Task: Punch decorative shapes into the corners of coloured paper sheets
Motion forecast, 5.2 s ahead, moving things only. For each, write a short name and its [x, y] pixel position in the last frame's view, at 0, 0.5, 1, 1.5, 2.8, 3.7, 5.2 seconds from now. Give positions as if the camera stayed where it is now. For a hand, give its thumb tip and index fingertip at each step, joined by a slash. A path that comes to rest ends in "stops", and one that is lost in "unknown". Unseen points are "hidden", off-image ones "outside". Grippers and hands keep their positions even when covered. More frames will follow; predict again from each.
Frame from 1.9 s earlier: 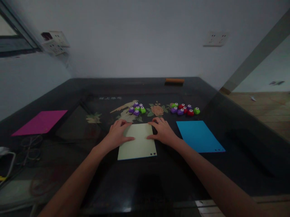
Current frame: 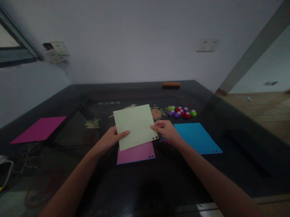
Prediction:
pale green paper sheet: [135, 126] [135, 125] [116, 111] [108, 109] [116, 112] [142, 120] [140, 124]
purple craft punch: [135, 116] [135, 116] [135, 116] [135, 116] hidden [177, 128] [171, 132]
left hand: [130, 132]/[131, 132] [131, 136]/[132, 131] [122, 123]/[121, 126] [116, 120]/[117, 120] [122, 123]/[122, 123] [147, 132]/[147, 136] [145, 138]/[144, 136]
right hand: [151, 127]/[152, 130] [152, 123]/[152, 127] [152, 124]/[151, 129] [142, 122]/[141, 121] [134, 119]/[136, 115] [174, 131]/[171, 123] [171, 133]/[168, 128]

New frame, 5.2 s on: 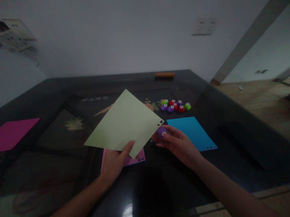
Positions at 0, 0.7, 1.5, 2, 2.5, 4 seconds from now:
pale green paper sheet: [126, 124] [127, 125] [127, 130] [131, 133] [129, 134] [129, 135]
left hand: [133, 141]/[132, 137] [133, 143]/[133, 140] [133, 149]/[135, 147] [128, 159]/[135, 151] [134, 155]/[134, 146] [136, 159]/[136, 148]
right hand: [162, 134]/[158, 128] [163, 135]/[161, 128] [165, 134]/[163, 126] [162, 137]/[162, 131] [160, 136]/[159, 132] [160, 135]/[162, 133]

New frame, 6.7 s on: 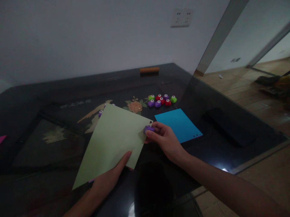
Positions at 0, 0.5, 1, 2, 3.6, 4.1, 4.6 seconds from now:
left hand: [126, 155]/[126, 152] [127, 158]/[126, 152] [125, 156]/[123, 151] [125, 157]/[125, 152] [124, 155]/[122, 150] [125, 159]/[126, 148] [127, 165]/[129, 151]

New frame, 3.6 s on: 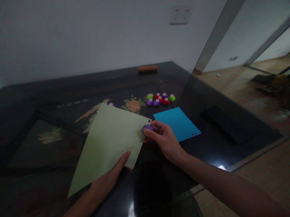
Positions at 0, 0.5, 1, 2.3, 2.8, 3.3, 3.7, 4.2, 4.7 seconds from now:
pale green paper sheet: [113, 140] [113, 140] [111, 138] [117, 152] [117, 155] [117, 149] [121, 138] [120, 138] [119, 137]
purple craft punch: [147, 128] [148, 129] [147, 129] [138, 132] [138, 133] [142, 130] [146, 124] stops
left hand: [123, 154]/[121, 150] [124, 159]/[124, 148] [125, 164]/[128, 151] [141, 142]/[134, 126] [139, 137]/[133, 134] [129, 126]/[125, 107] [106, 139]/[111, 135] [106, 139]/[107, 141] [105, 139]/[106, 140]
right hand: [143, 131]/[148, 130] [143, 131]/[147, 131] [144, 130]/[144, 127] [133, 139]/[132, 135] [136, 139]/[134, 136] [137, 136]/[137, 131] [141, 128]/[142, 125] [140, 127]/[142, 123] [139, 130]/[141, 123]

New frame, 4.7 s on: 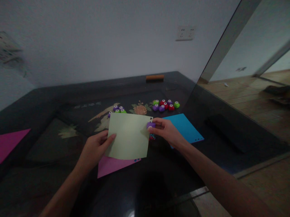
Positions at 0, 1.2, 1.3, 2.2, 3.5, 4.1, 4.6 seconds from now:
pale green paper sheet: [129, 135] [126, 133] [126, 133] [120, 129] [122, 130] [123, 131] [128, 135]
purple craft punch: [151, 125] [152, 124] [153, 124] [151, 129] [155, 124] [163, 117] [164, 114]
left hand: [117, 136]/[117, 137] [114, 134]/[114, 136] [113, 134]/[113, 135] [109, 131]/[109, 130] [111, 131]/[112, 130] [111, 133]/[113, 130] [117, 135]/[118, 133]
right hand: [147, 130]/[148, 125] [148, 127]/[149, 122] [149, 126]/[148, 122] [150, 126]/[151, 132] [152, 129]/[150, 121] [158, 123]/[159, 114] [161, 120]/[160, 109]

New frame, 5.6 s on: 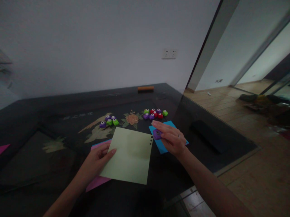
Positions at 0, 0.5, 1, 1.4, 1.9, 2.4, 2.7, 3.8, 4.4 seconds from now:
pale green paper sheet: [129, 153] [129, 153] [129, 152] [129, 153] [129, 153] [128, 152] [129, 152] [128, 153] [135, 157]
purple craft punch: [157, 134] [158, 132] [171, 113] [171, 110] [171, 114] [170, 115] [169, 116] [165, 117] [165, 115]
right hand: [159, 137]/[160, 138] [159, 134]/[161, 133] [168, 117]/[173, 109] [169, 109]/[170, 108] [170, 114]/[171, 113] [169, 116]/[169, 114] [169, 116]/[169, 114] [164, 114]/[162, 114] [146, 144]/[148, 142]

